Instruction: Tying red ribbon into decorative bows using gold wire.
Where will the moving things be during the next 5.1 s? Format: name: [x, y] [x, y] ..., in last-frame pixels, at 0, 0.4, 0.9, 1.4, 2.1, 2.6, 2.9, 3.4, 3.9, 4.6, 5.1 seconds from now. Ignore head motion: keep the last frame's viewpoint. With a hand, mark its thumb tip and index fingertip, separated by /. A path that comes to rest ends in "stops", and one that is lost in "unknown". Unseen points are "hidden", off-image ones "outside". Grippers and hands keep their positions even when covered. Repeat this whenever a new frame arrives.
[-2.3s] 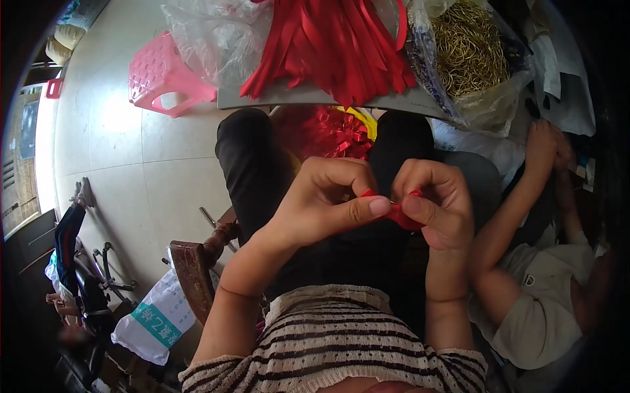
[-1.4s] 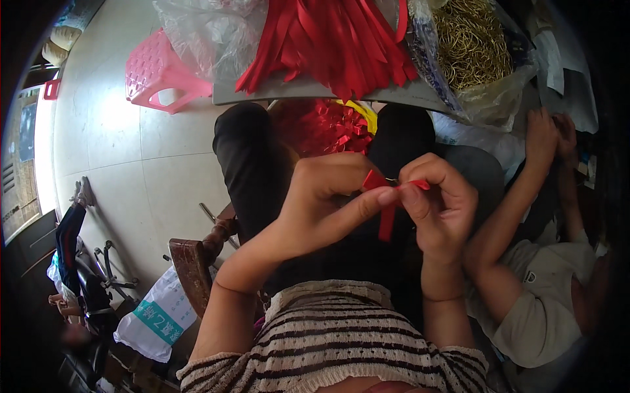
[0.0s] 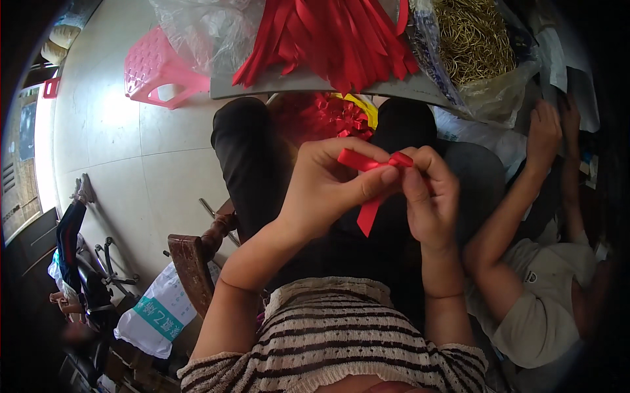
red ribbon: [384, 169] [393, 183] [394, 203] hidden hidden hidden hidden hidden hidden hidden hidden
red ribbon: hidden hidden hidden hidden [370, 134] [372, 97] [354, 99] [375, 113] [369, 133] [376, 169] [382, 190]
left hand: [394, 177]/[393, 169] [392, 190]/[391, 188] [387, 195]/[374, 206] [347, 171]/[336, 165] [365, 130]/[363, 143] [365, 109]/[374, 110] [361, 116]/[371, 120] [365, 121]/[375, 107] [361, 153]/[368, 113] [370, 200]/[362, 148] [372, 203]/[373, 191]
right hand: [403, 175]/[396, 175] [402, 179]/[408, 174] [406, 196]/[409, 188] [394, 86]/[402, 77] [384, 137]/[394, 138] [385, 137]/[390, 133] [407, 26]/[397, 18] [385, 91]/[391, 81] [428, 97]/[449, 83] [398, 178]/[390, 166] [389, 197]/[388, 176]

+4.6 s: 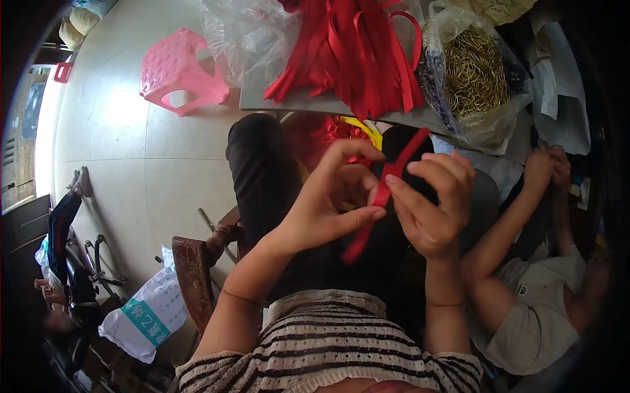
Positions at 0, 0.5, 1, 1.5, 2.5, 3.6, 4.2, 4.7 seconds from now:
red ribbon: [387, 184] [391, 203] [367, 204] [369, 207] [334, 165] [332, 182] [379, 154] [356, 162]
gold wire piece: hidden hidden hidden hidden hidden hidden [395, 138] [384, 177]
left hand: [381, 210]/[376, 165] [381, 214]/[382, 203] [363, 165]/[357, 160] [383, 208]/[386, 191] [345, 169]/[347, 159] [345, 175]/[351, 166] [392, 166]/[393, 155] [363, 160]/[364, 152]
right hand: [403, 194]/[399, 181] [396, 208]/[397, 189] [386, 223]/[390, 212] [395, 193]/[392, 182] [433, 53]/[462, 31] [463, 55]/[467, 52] [408, 144]/[403, 139] [399, 186]/[402, 182]

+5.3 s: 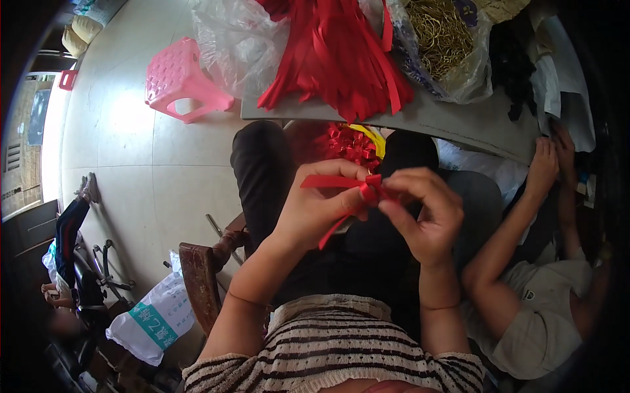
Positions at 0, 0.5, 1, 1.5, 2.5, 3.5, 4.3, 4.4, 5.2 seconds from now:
red ribbon: [367, 189] [377, 233] [386, 209] [391, 207] [386, 208] [381, 203] [387, 204] [384, 197] [388, 226]
gold wire piece: [380, 183] [383, 215] [380, 189] [394, 185] [378, 201] [377, 191] hidden hidden hidden
left hand: [368, 188]/[371, 178] [375, 236]/[379, 222] [378, 214]/[372, 197] [377, 211]/[378, 195] [373, 205]/[367, 211] [378, 213]/[366, 214] [387, 210]/[385, 198] [385, 204]/[382, 193] [384, 220]/[367, 236]
right hand: [386, 195]/[390, 184] [388, 229]/[392, 224] [386, 216]/[396, 212] [403, 207]/[408, 201] [395, 199]/[398, 204] [395, 199]/[400, 198] [396, 203]/[402, 203] [391, 198]/[393, 195] [396, 219]/[403, 217]

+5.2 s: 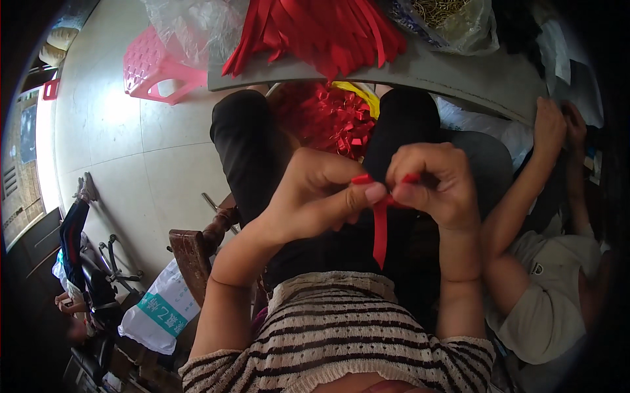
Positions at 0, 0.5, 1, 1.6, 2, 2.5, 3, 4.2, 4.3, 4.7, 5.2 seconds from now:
red ribbon: hidden hidden [373, 111] [280, 145] [367, 171] [394, 154] [369, 153] [376, 201] [371, 218] [374, 203] [357, 180]
left hand: [379, 193]/[360, 211] [356, 158]/[344, 149] [371, 161]/[385, 136] [162, 105]/[181, 90] [362, 166]/[373, 164] [372, 185]/[391, 169] [357, 175]/[363, 132] [371, 209]/[370, 202] [376, 211]/[374, 203] [356, 194]/[365, 184] [362, 181]/[362, 168]
right hand: [394, 191]/[402, 187] [405, 77]/[411, 80] [408, 153]/[409, 144] [411, 218]/[401, 192] [371, 162]/[383, 159] [410, 131]/[424, 129] [368, 169]/[377, 146] [390, 193]/[383, 184] [388, 199]/[378, 193] [383, 187]/[389, 178] [382, 189]/[382, 170]

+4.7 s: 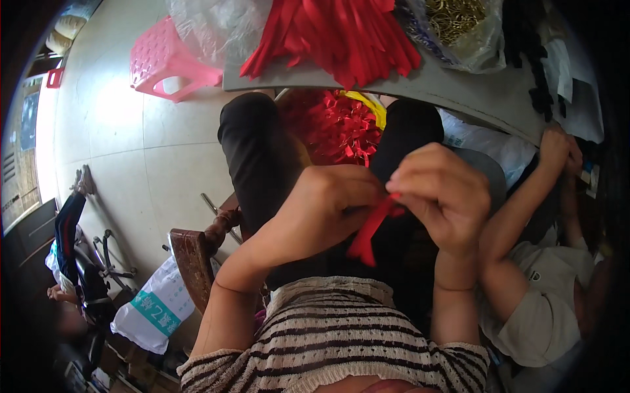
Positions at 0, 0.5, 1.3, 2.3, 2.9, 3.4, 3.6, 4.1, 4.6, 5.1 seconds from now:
red ribbon: [384, 211] [369, 189] [382, 163] [385, 173] [382, 168] [388, 197] [393, 179] [402, 170] [402, 167] [395, 189]
gold wire piece: hidden hidden [457, 65] [388, 152] [395, 153] [397, 181] [407, 171] [421, 159] [399, 157] [392, 181]
left hand: [366, 202]/[375, 193] [374, 190]/[374, 178] [392, 163]/[388, 150] [389, 189]/[392, 184] [382, 170]/[377, 154] [388, 201]/[386, 182] [388, 170]/[378, 149] [376, 178]/[374, 159] [388, 191]/[395, 172] [379, 188]/[369, 192]
right hand: [394, 196]/[400, 188] [392, 198]/[393, 180] [472, 64]/[467, 60] [391, 142]/[390, 139] [405, 172]/[403, 162] [396, 192]/[403, 187] [392, 186]/[404, 183] [423, 169]/[429, 165] [471, 176]/[416, 160] [405, 181]/[412, 181]

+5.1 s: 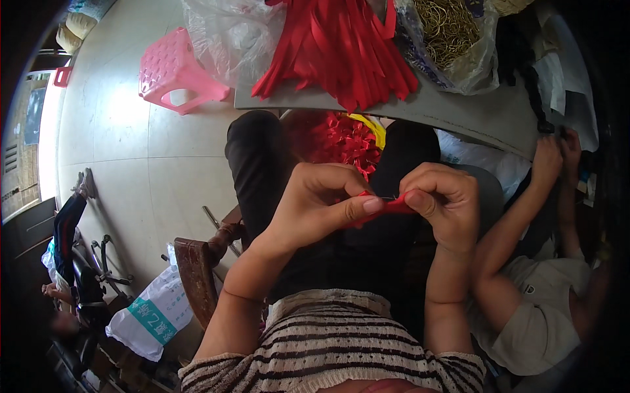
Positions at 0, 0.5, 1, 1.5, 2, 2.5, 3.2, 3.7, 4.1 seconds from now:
red ribbon: [392, 205] [390, 194] [387, 210] [387, 194] [383, 193] [388, 209] hidden hidden hidden
gold wire piece: [389, 197] [389, 184] hidden hidden hidden hidden hidden hidden hidden
left hand: [377, 204]/[368, 208] [378, 207]/[380, 194] [372, 210]/[356, 216] [385, 214]/[386, 196] [383, 199]/[381, 197] [381, 206]/[360, 215] [351, 178]/[344, 166] [352, 176]/[354, 166] [383, 166]/[381, 143]
right hand: [401, 198]/[408, 198] [401, 188]/[404, 188] [397, 207]/[404, 206] [398, 190]/[402, 191] [391, 190]/[400, 183] [398, 201]/[409, 198] [448, 108]/[450, 109] [414, 85]/[411, 74] [422, 115]/[426, 102]

